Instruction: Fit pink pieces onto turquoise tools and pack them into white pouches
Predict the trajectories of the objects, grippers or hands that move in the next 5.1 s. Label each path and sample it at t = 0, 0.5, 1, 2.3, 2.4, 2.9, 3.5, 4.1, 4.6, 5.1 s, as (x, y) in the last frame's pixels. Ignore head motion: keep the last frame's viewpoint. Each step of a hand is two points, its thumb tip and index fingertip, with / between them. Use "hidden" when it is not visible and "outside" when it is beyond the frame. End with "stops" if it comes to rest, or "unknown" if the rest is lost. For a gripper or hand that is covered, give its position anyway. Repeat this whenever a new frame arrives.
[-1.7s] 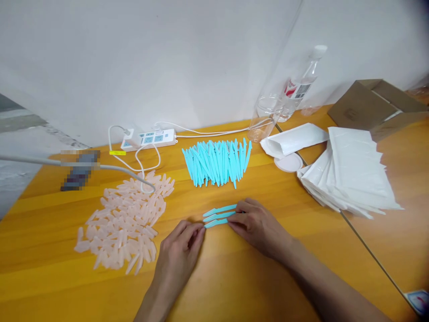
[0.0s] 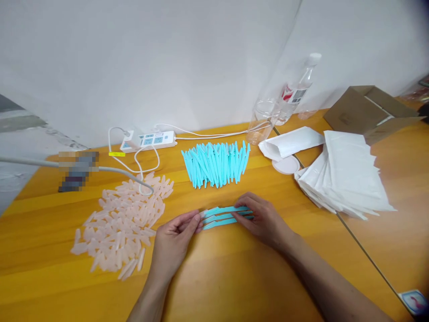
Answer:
turquoise tool: (227, 210) (228, 232) (223, 229) stops
turquoise tool: hidden hidden hidden (230, 199) (231, 201) (229, 204) (224, 215) (225, 232) (221, 235) (225, 237)
translucent pink cap: (206, 214) (212, 236) (207, 231) (207, 231) (207, 231) (207, 231) hidden hidden hidden hidden
translucent pink cap: hidden hidden hidden (156, 228) (157, 227) (161, 227) (180, 225) (210, 233) (206, 237) (206, 237)
left hand: (200, 216)/(199, 212) (210, 241)/(217, 233) (191, 238)/(192, 229) (155, 235)/(156, 226) (154, 235)/(156, 226) (158, 232)/(157, 231) (178, 230)/(181, 227) (210, 237)/(213, 236) (190, 244)/(192, 232) (162, 244)/(162, 242)
right hand: (236, 212)/(235, 211) (234, 231)/(235, 235) (241, 196)/(244, 198) (247, 208)/(234, 200) (247, 208)/(232, 203) (241, 212)/(230, 206) (236, 222)/(227, 217) (233, 235)/(226, 231) (231, 231)/(229, 232) (242, 166)/(248, 170)

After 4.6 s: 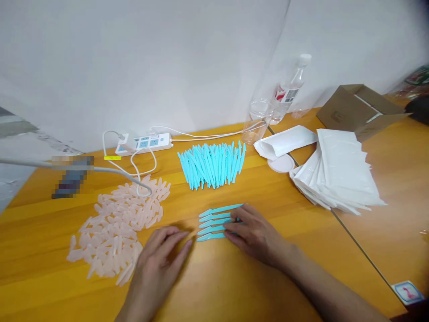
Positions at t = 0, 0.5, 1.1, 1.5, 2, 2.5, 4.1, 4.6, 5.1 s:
turquoise tool: hidden (236, 168) (243, 168) (224, 219) (224, 221) (220, 246) (226, 240) stops
turquoise tool: hidden hidden hidden hidden hidden hidden (236, 181) (233, 199) (228, 207)
translucent pink cap: (158, 240) (161, 240) (181, 227) (188, 222) (192, 229) (205, 248) (204, 243) stops
translucent pink cap: hidden hidden hidden hidden hidden hidden hidden (152, 243) (193, 219)
left hand: (187, 246)/(189, 234) (160, 247)/(160, 245) (178, 234)/(185, 226) (180, 226)/(181, 224) (188, 231)/(189, 232) (200, 254)/(204, 254) (137, 262)/(140, 251) (150, 249)/(148, 247) (192, 226)/(191, 224)
right hand: (228, 231)/(226, 232) (238, 166)/(244, 170) (242, 168)/(244, 173) (234, 217)/(234, 225) (233, 217)/(234, 225) (232, 244)/(238, 253) (247, 185)/(246, 187) (243, 200)/(243, 205) (239, 205)/(238, 210)

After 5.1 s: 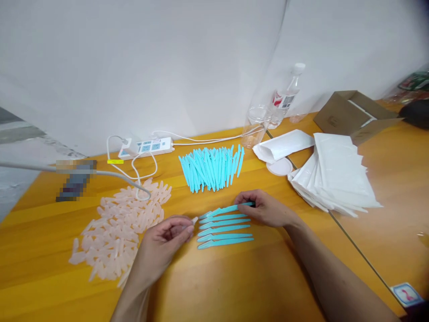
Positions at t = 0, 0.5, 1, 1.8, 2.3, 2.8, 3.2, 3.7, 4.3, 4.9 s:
turquoise tool: (228, 209) (229, 214) (229, 258) (228, 251) (226, 247) stops
turquoise tool: hidden hidden hidden (240, 162) (241, 161) (259, 167) (232, 200) (232, 203) (227, 212) (226, 235)
translucent pink cap: (194, 221) (210, 219) (207, 261) (208, 248) (205, 249) (205, 249) (205, 249) (205, 249) (205, 249) hidden
translucent pink cap: hidden (141, 267) (141, 267) (141, 267) (141, 267) (141, 268) (156, 259) (175, 249) (200, 222) (206, 240)
left hand: (193, 228)/(192, 226) (207, 227)/(206, 226) (209, 261)/(213, 259) (206, 256)/(208, 253) (193, 259)/(192, 255) (133, 280)/(134, 267) (147, 269)/(151, 258) (173, 249)/(176, 244) (198, 227)/(197, 237) (201, 243)/(199, 256)
right hand: (239, 207)/(238, 212) (236, 213)/(234, 215) (238, 220)/(246, 228) (240, 188)/(245, 197) (241, 166)/(244, 167) (257, 173)/(261, 177) (247, 203)/(248, 209) (245, 205)/(248, 211) (242, 208)/(242, 216) (240, 229)/(246, 234)

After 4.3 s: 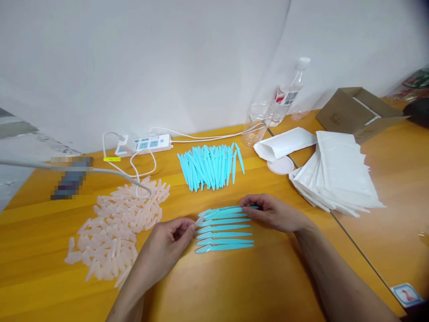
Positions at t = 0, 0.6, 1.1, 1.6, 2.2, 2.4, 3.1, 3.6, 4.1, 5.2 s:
turquoise tool: (222, 210) (222, 210) (222, 210) (222, 210) (222, 210) (222, 210) (222, 210) (222, 210) (222, 210) (222, 201)
turquoise tool: (225, 216) (225, 216) (225, 216) (225, 216) (225, 216) (225, 216) (225, 216) (225, 216) (225, 216) (229, 207)
turquoise tool: (225, 221) (225, 221) (225, 221) (225, 221) (225, 221) (225, 221) (225, 221) (225, 221) (225, 221) (229, 212)
turquoise tool: (224, 227) (224, 227) (224, 227) (224, 227) (224, 227) (224, 227) (224, 227) (224, 227) (224, 227) (229, 216)
turquoise tool: (225, 234) (225, 234) (225, 234) (225, 234) (225, 234) (225, 234) (225, 234) (225, 234) (225, 234) (231, 222)
turquoise tool: (225, 241) (225, 241) (225, 241) (225, 241) (225, 241) (225, 241) (225, 241) (225, 241) (225, 241) (234, 226)
turquoise tool: (225, 247) (225, 247) (225, 247) (225, 247) (225, 247) (225, 247) (225, 247) (225, 247) (225, 247) (235, 231)
turquoise tool: (227, 212) (225, 236) (227, 253) (226, 253) (226, 253) (226, 253) (226, 253) (226, 253) (226, 253) (234, 235)
turquoise tool: (241, 158) (241, 158) (241, 158) (241, 158) (253, 168) (234, 187) (224, 219) (229, 267) (229, 263) (234, 240)
translucent pink cap: (199, 222) (205, 241) (206, 258) (203, 258) (203, 258) (203, 258) (203, 258) hidden hidden hidden
translucent pink cap: hidden hidden hidden hidden (158, 260) (175, 233) (205, 221) (207, 268) (207, 264) hidden
left hand: (196, 227)/(196, 237) (199, 244)/(198, 257) (200, 258)/(194, 271) (126, 285)/(124, 272) (156, 253)/(156, 248) (171, 229)/(172, 222) (200, 225)/(202, 231) (202, 271)/(203, 274) (205, 273)/(206, 268) (239, 240)/(239, 214)
right hand: (242, 208)/(242, 216) (240, 230)/(246, 235) (242, 199)/(247, 208) (245, 168)/(251, 165) (252, 172)/(255, 176) (250, 193)/(249, 199) (239, 215)/(239, 223) (241, 211)/(246, 220) (243, 202)/(241, 203) (250, 190)/(249, 192)

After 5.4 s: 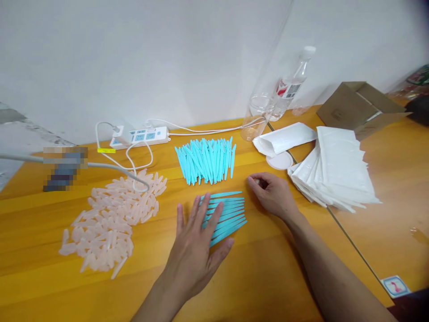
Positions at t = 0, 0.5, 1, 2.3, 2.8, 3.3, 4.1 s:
turquoise tool: (233, 161) (241, 159) (249, 158) (222, 209) (220, 216) (223, 251) (226, 244)
translucent pink cap: (119, 267) (120, 266) (120, 265) (198, 213) (200, 220) (207, 262) (205, 254)
left hand: (224, 236)/(224, 204) (134, 259)/(130, 238) (115, 281)/(120, 268) (196, 210)/(195, 216) (192, 219)/(192, 226) (203, 271)/(208, 265) (190, 224)/(205, 210)
right hand: (250, 177)/(249, 180) (241, 160)/(244, 163) (255, 167)/(256, 168) (235, 209)/(236, 214) (234, 216)/(234, 222) (236, 248)/(240, 254) (243, 188)/(244, 194)

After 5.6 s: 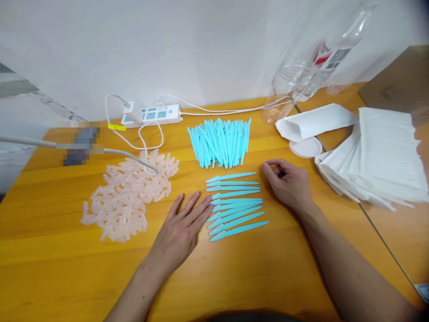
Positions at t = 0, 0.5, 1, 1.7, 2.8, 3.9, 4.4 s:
white padded pouch: (392, 152) (392, 152) (392, 152) (392, 152) hidden (396, 152) (312, 256)
left hand: (189, 222)/(215, 206) (188, 224)/(214, 207) (198, 200)/(216, 187) (189, 223)/(214, 208) (188, 250)/(204, 235) (269, 270)/(270, 230) (290, 267)/(297, 245)

